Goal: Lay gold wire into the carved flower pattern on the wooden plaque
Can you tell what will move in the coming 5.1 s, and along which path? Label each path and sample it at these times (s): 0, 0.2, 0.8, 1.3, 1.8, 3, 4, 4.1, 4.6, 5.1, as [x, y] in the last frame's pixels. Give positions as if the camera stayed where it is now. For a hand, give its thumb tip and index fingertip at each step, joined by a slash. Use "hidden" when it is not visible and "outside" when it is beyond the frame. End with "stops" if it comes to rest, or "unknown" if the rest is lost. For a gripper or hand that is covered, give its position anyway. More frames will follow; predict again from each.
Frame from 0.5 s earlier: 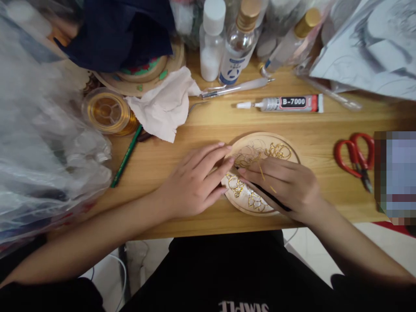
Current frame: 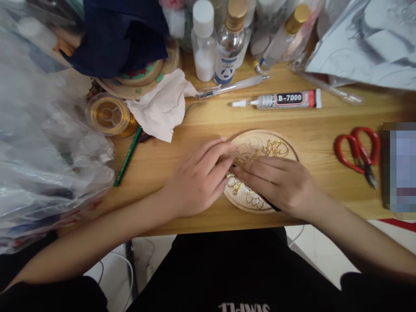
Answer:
black tweezers: [259, 193] [260, 196] [259, 190] [273, 182] [298, 182] hidden hidden hidden hidden hidden
piece of gold wire: hidden hidden hidden [242, 164] [242, 163] hidden hidden [357, 266] [372, 287] hidden
left hand: [226, 175]/[236, 163] [228, 169]/[233, 164] [223, 174]/[230, 166] [233, 181]/[233, 164] [225, 171]/[228, 162] unknown
right hand: [250, 179]/[236, 178] [247, 179]/[239, 178] [250, 173]/[238, 172] [250, 176]/[249, 172] [262, 173]/[257, 167] unknown

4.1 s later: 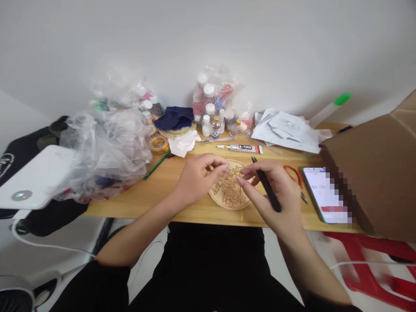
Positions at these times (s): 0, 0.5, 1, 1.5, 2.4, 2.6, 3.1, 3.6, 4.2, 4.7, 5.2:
black tweezers: [266, 185] [259, 191] [269, 188] [246, 175] [248, 157] [245, 160] [237, 170] [235, 176] stops
piece of gold wire: [235, 172] [243, 182] [243, 179] [228, 168] [224, 154] [223, 154] [220, 161] [220, 169] stops
left hand: [227, 166]/[229, 169] [229, 170]/[232, 170] [233, 179]/[240, 182] [223, 165]/[228, 165] [213, 159]/[216, 155] [213, 159]/[217, 155] [213, 165]/[218, 161] [206, 177]/[211, 172] [207, 182]/[215, 176] stops
right hand: [244, 181]/[248, 172] [248, 179]/[240, 181] [247, 182]/[246, 179] [231, 173]/[231, 173] [231, 161]/[232, 160] [231, 160]/[230, 161] [231, 164]/[225, 168] [229, 171]/[225, 175] stops

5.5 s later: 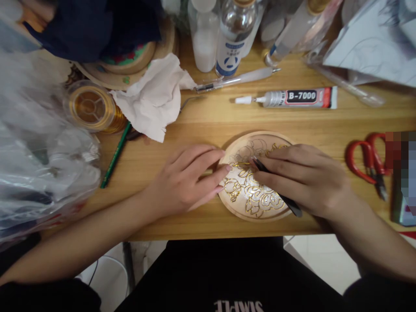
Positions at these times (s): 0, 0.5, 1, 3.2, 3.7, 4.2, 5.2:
black tweezers: [277, 188] [277, 188] [277, 188] hidden [323, 237] [265, 200] [252, 202]
piece of gold wire: [242, 163] [243, 164] [244, 163] [272, 165] [270, 165] [266, 163] [266, 159]
left hand: [220, 184]/[227, 169] [225, 192]/[232, 175] [225, 193]/[231, 175] [223, 198]/[229, 176] [224, 198]/[231, 175] [223, 194]/[229, 175] [224, 195]/[225, 178]

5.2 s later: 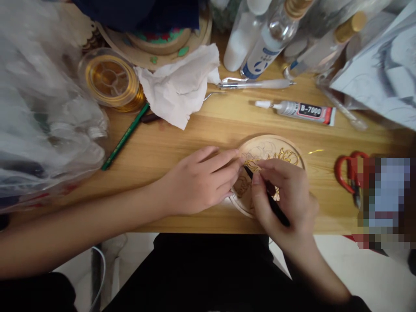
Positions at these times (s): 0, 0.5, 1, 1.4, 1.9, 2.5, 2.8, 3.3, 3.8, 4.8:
black tweezers: [267, 196] [268, 192] [275, 190] [277, 190] [307, 183] [272, 166] [270, 167] [270, 167] [268, 167] [287, 178]
piece of gold wire: [283, 159] [282, 147] [282, 149] [282, 149] [282, 147] [281, 150] [279, 149] [286, 142] [281, 142] [284, 145]
left hand: [236, 189]/[236, 174] [236, 188]/[237, 172] [235, 190]/[238, 171] [233, 189]/[238, 172] [234, 188]/[240, 170] [233, 187]/[240, 170] [233, 186]/[241, 169] [233, 188]/[242, 171] [232, 187]/[243, 167] [233, 186]/[240, 169]
right hand: [253, 181]/[258, 163] [253, 183]/[246, 173] [256, 183]/[260, 172] [257, 183]/[260, 165] [280, 182]/[273, 169] [267, 161]/[252, 156] [263, 161]/[251, 156] [264, 162]/[254, 163] [261, 162]/[253, 163] [275, 179]/[259, 170]

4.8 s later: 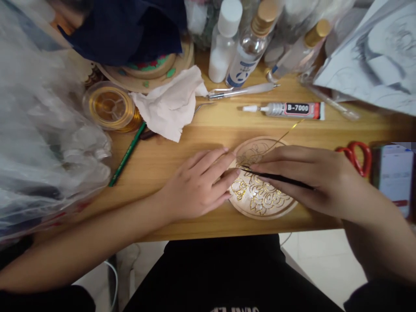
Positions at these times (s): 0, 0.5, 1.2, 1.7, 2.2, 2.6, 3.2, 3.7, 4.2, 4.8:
black tweezers: [278, 178] [275, 176] [272, 176] [271, 175] [274, 177] [283, 182] [272, 185] [271, 185] [268, 187] [266, 184]
piece of gold wire: [273, 146] [274, 147] [274, 147] [273, 148] [276, 150] [275, 151] [273, 149] [273, 150] [267, 146] [262, 149]
right hand: [267, 180]/[251, 172] [267, 179]/[251, 169] [266, 179]/[250, 170] [265, 179]/[250, 169] [259, 179]/[252, 170] [262, 183]/[258, 174] [253, 180]/[250, 178] stops

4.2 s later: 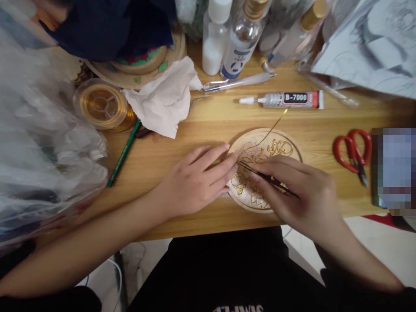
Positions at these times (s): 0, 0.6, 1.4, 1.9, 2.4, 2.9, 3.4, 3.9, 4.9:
black tweezers: [268, 179] [266, 177] [264, 178] [266, 177] [270, 175] [268, 175] [308, 178] [277, 167] [276, 178]
piece of gold wire: [265, 138] [260, 141] [272, 141] [278, 143] [278, 145] [260, 156] [260, 157] [252, 158] [252, 163]
right hand: [256, 177]/[250, 172] [255, 175]/[248, 170] [259, 173]/[251, 169] [257, 174]/[250, 167] [255, 175]/[249, 169] [258, 174]/[249, 168] [276, 170]/[268, 155] [269, 162]/[260, 161] [261, 172]/[256, 167]

